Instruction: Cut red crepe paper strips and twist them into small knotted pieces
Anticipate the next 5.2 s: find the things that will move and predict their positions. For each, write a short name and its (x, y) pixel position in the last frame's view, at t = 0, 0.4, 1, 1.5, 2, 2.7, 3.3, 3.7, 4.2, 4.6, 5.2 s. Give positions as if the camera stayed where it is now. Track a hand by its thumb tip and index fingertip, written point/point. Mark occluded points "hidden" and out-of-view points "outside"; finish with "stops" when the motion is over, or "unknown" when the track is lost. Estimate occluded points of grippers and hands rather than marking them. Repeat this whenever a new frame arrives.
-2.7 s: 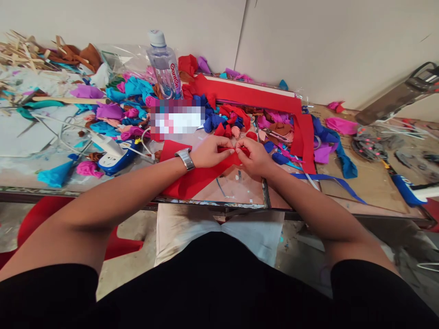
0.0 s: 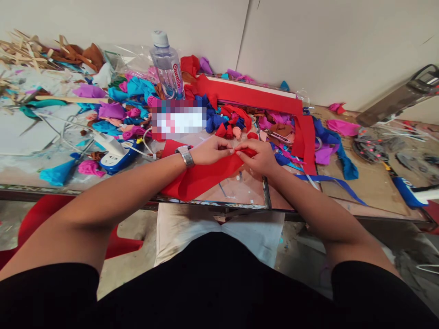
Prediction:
left hand: (236, 153)/(230, 159) (235, 153)/(230, 158) (234, 151)/(231, 155) (233, 153)/(231, 156) (234, 155)/(231, 158) (234, 155)/(229, 160) (232, 158)/(230, 161) (232, 161)/(227, 164) (229, 160)/(226, 166) (223, 159)/(224, 164) (232, 154)/(229, 160)

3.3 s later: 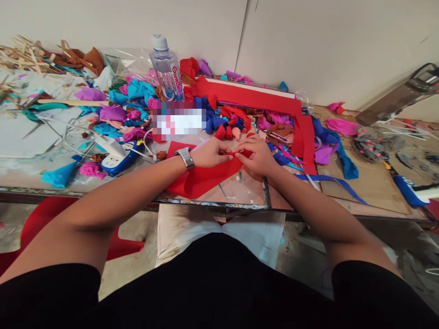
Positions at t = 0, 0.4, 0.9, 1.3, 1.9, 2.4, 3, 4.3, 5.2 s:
left hand: (232, 158)/(230, 162) (231, 161)/(226, 165) (229, 161)/(226, 167) (223, 159)/(224, 165) (231, 154)/(228, 160) (233, 156)/(228, 161) stops

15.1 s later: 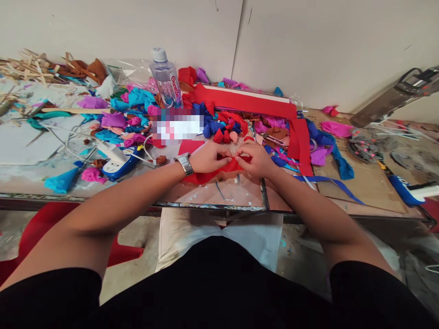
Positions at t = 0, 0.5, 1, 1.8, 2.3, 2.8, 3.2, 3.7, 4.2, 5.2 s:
red crepe paper strip: (204, 177) (206, 175) (217, 166) (210, 147) (183, 151) (197, 156) (199, 164) (198, 166) (197, 167) (196, 169)
left hand: (230, 161)/(228, 165) (226, 160)/(228, 163) (221, 159)/(218, 160) (196, 146)/(194, 144) (157, 146)/(154, 147) (190, 150)/(196, 143) (229, 157)/(225, 161) (228, 160)/(225, 163) (230, 162)/(225, 165) (227, 159)/(222, 164)
right hand: (236, 158)/(238, 161) (235, 156)/(237, 158) (251, 141)/(251, 143) (253, 140)/(253, 142) (247, 147)/(247, 151) (238, 155)/(239, 159) (236, 155)/(235, 159) (233, 157)/(232, 157) stops

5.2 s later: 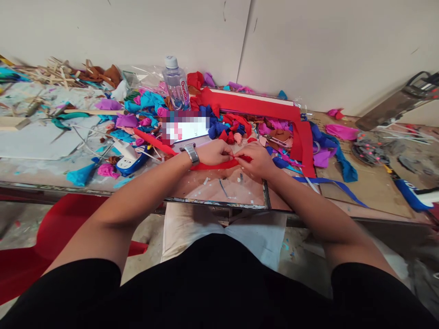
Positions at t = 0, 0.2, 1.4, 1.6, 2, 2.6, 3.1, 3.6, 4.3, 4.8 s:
red crepe paper strip: (201, 167) (200, 166) (173, 153) (176, 151) (178, 151) (176, 153) (172, 153) stops
left hand: (231, 159)/(226, 164) (232, 159)/(229, 162) (234, 154)/(229, 159) (234, 155)/(230, 159) (236, 154)/(234, 157) (235, 155)/(231, 160) (233, 158)/(226, 162) (234, 157)/(228, 161) (233, 161)/(228, 163) (232, 160)/(225, 164)

